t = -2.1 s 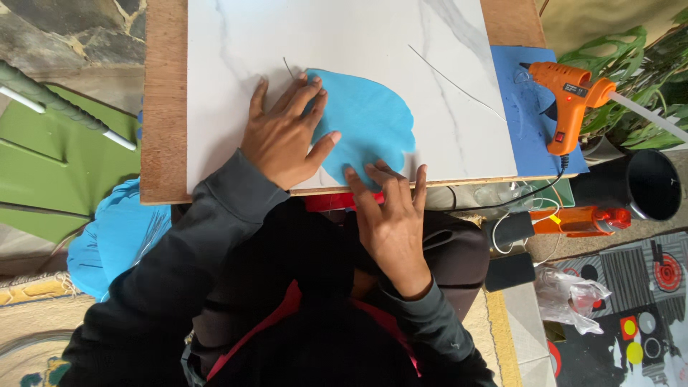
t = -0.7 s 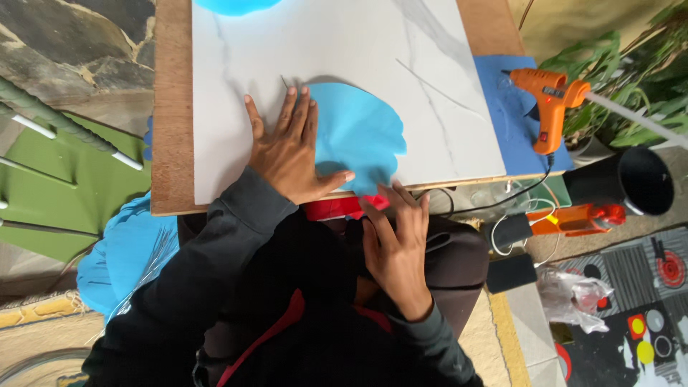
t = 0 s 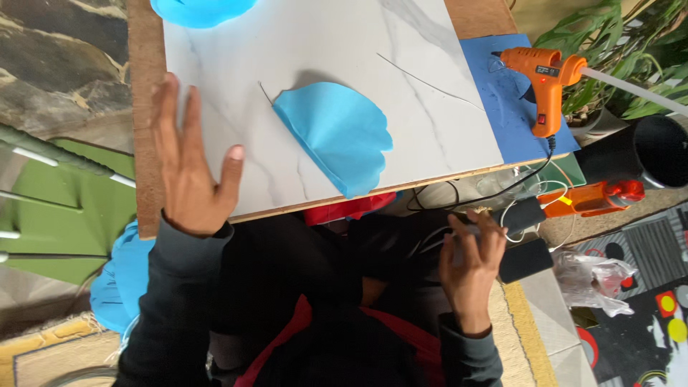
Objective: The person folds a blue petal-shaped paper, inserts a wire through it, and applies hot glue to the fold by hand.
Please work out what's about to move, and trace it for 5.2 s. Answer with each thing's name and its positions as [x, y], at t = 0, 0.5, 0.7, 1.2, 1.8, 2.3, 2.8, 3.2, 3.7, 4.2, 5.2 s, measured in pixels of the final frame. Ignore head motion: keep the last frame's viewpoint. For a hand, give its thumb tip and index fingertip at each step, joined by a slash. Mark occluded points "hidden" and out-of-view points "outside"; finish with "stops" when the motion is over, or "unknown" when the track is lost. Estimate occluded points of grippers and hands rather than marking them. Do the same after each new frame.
thin metal wire: [426, 83] [420, 75] [416, 76] [336, 187] [328, 204] [336, 200] [341, 200] [349, 199] [356, 197] [376, 181] [346, 262]
left hand: [234, 147]/[192, 89] [264, 152]/[237, 109] [263, 155]/[237, 113] [313, 189]/[311, 159] [296, 180]/[299, 171] [303, 181]/[305, 172] [298, 174]/[301, 165] [299, 176]/[302, 165] [296, 175]/[298, 166] [315, 177]/[304, 127] [344, 217]/[355, 225]
right hand: [452, 236]/[454, 217] [430, 83]/[434, 73] [433, 78]/[435, 80] [355, 193]/[353, 204] [350, 213]/[337, 207] [362, 209]/[349, 202] [369, 211]/[356, 204] [381, 209]/[368, 202] [390, 210]/[376, 198] [405, 205]/[391, 195] [405, 230]/[405, 238]

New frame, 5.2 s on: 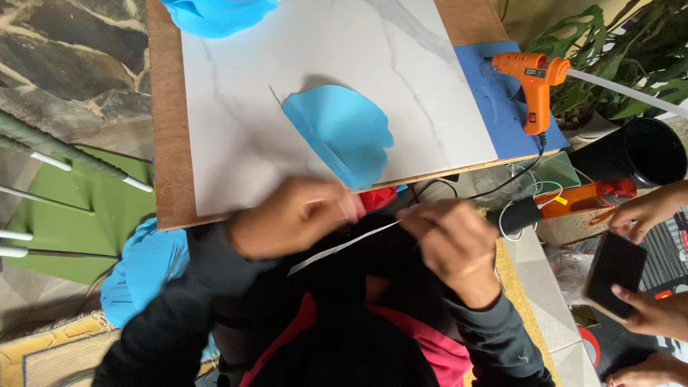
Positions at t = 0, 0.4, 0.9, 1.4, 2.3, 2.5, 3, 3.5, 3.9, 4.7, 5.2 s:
blue paper petal: [341, 132] [342, 135] [339, 147] [337, 146] [341, 147] [339, 148] [340, 148] [341, 148] [339, 148] [347, 142] [346, 144]
thin metal wire: [353, 242] [396, 157] [326, 131] [314, 133] stops
left hand: [350, 204]/[360, 212] [295, 145]/[307, 117] [323, 185]/[323, 157] [336, 188]/[317, 151] [347, 182]/[315, 140] stops
right hand: [405, 215]/[405, 223] [438, 183]/[438, 182] [353, 137]/[346, 133] [366, 139]/[344, 140] [371, 139]/[348, 137] [371, 140]/[349, 138] [373, 138]/[349, 138] [374, 139]/[349, 137] [372, 140]/[347, 138] [424, 117]/[399, 107] [372, 138]/[372, 138]

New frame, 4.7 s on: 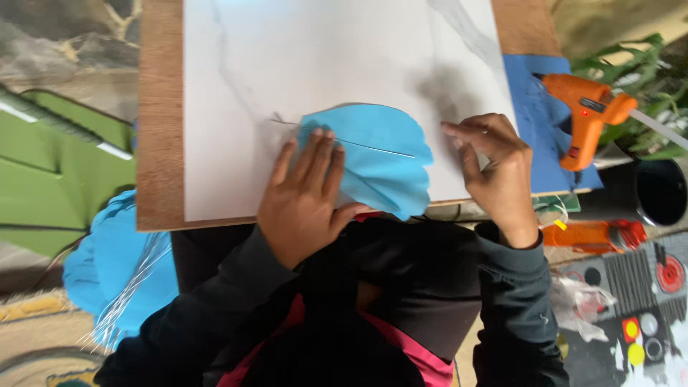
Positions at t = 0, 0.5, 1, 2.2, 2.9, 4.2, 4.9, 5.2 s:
blue paper petal: [374, 156] [373, 156] [369, 154] [373, 154] [367, 155] [367, 146] stops
thin metal wire: [344, 141] [344, 142] [341, 138] [343, 136] [341, 136] [354, 123] [348, 118] [347, 112]
left hand: [371, 210]/[340, 148] [366, 206]/[343, 152] [369, 207]/[342, 148] [370, 204]/[341, 148] [371, 200]/[338, 146] [353, 171]/[348, 118] stops
right hand: [469, 142]/[444, 126] [404, 155]/[404, 157] [408, 141]/[409, 147] [442, 163]/[409, 146] [437, 164]/[398, 141] [405, 187]/[394, 157] stops

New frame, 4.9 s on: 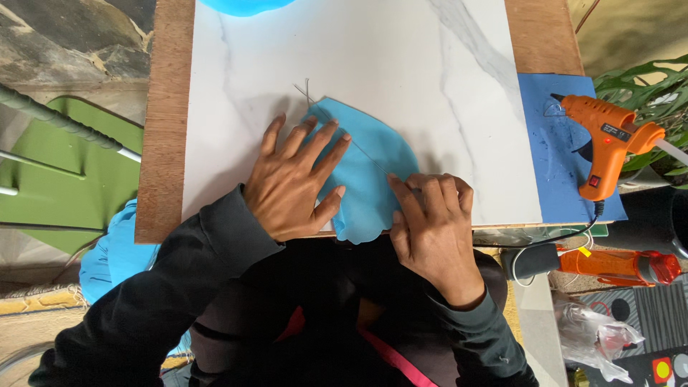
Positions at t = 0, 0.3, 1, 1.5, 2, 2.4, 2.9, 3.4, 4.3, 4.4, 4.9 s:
orange hot glue gun: [609, 135] [609, 135] [609, 135] [609, 135] [609, 135] [609, 135] [609, 135] [609, 135] [608, 138] [610, 136] [550, 178]
left hand: [343, 189]/[347, 137] [345, 189]/[348, 138] [343, 189]/[349, 138] [344, 188]/[349, 139] [343, 189]/[347, 138] [352, 197]/[357, 149] [359, 200]/[354, 146] [360, 200]/[352, 144] [357, 200]/[352, 144] [355, 199]/[351, 146] [355, 196]/[347, 144]
right hand: [399, 212]/[393, 177] [401, 210]/[395, 176] [402, 211]/[395, 173] [403, 210]/[396, 173] [422, 216]/[402, 180] [425, 221]/[404, 185] [427, 224]/[405, 187] [424, 225]/[405, 185] [578, 145]/[591, 155] [582, 143]/[589, 137] [519, 198]/[513, 176]

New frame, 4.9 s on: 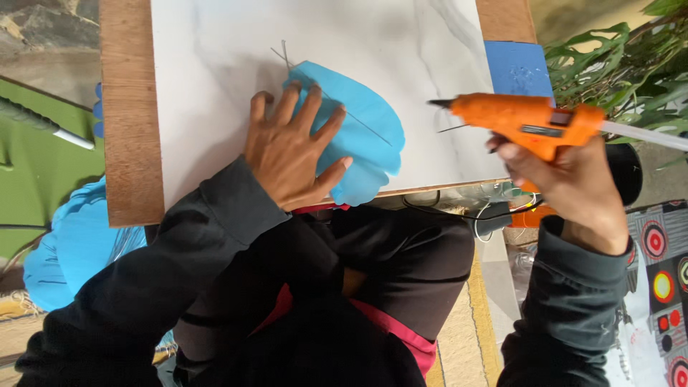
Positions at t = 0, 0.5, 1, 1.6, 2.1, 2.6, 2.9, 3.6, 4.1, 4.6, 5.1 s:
orange hot glue gun: [532, 127] [434, 105] [417, 103] [410, 99] [410, 99] [418, 102] [419, 105] [422, 108] [428, 113] [436, 120] [443, 125]
right hand: [505, 148]/[497, 129] [424, 130]/[444, 148] [414, 125]/[445, 138] [408, 121]/[441, 131] [406, 121]/[437, 131] [414, 125]/[437, 135] [413, 128]/[414, 121] [417, 132]/[422, 128] [425, 136]/[439, 135] [433, 142]/[447, 142] [438, 147]/[435, 123]

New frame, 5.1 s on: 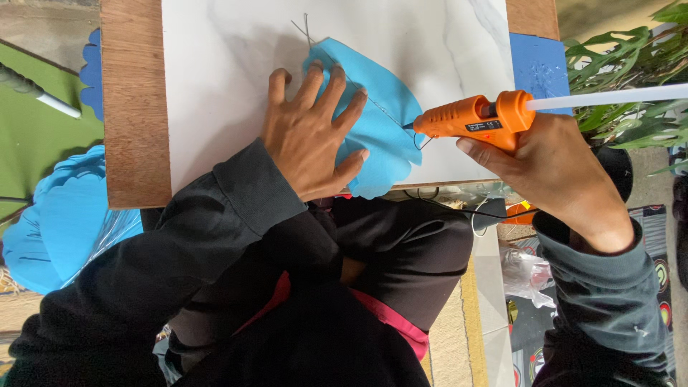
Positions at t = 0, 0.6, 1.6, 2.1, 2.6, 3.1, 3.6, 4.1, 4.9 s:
orange hot glue gun: [479, 120] [485, 126] [492, 134] [492, 134] [478, 125] [579, 149] [577, 84] [575, 93] [575, 93]
right hand: [466, 143]/[464, 117] [471, 149]/[468, 118] [479, 158]/[481, 137] [481, 160]/[514, 175] [464, 148]/[470, 133] [549, 156]/[540, 139] [559, 94]/[558, 112] [556, 128]/[572, 123] [406, 102]/[409, 94]

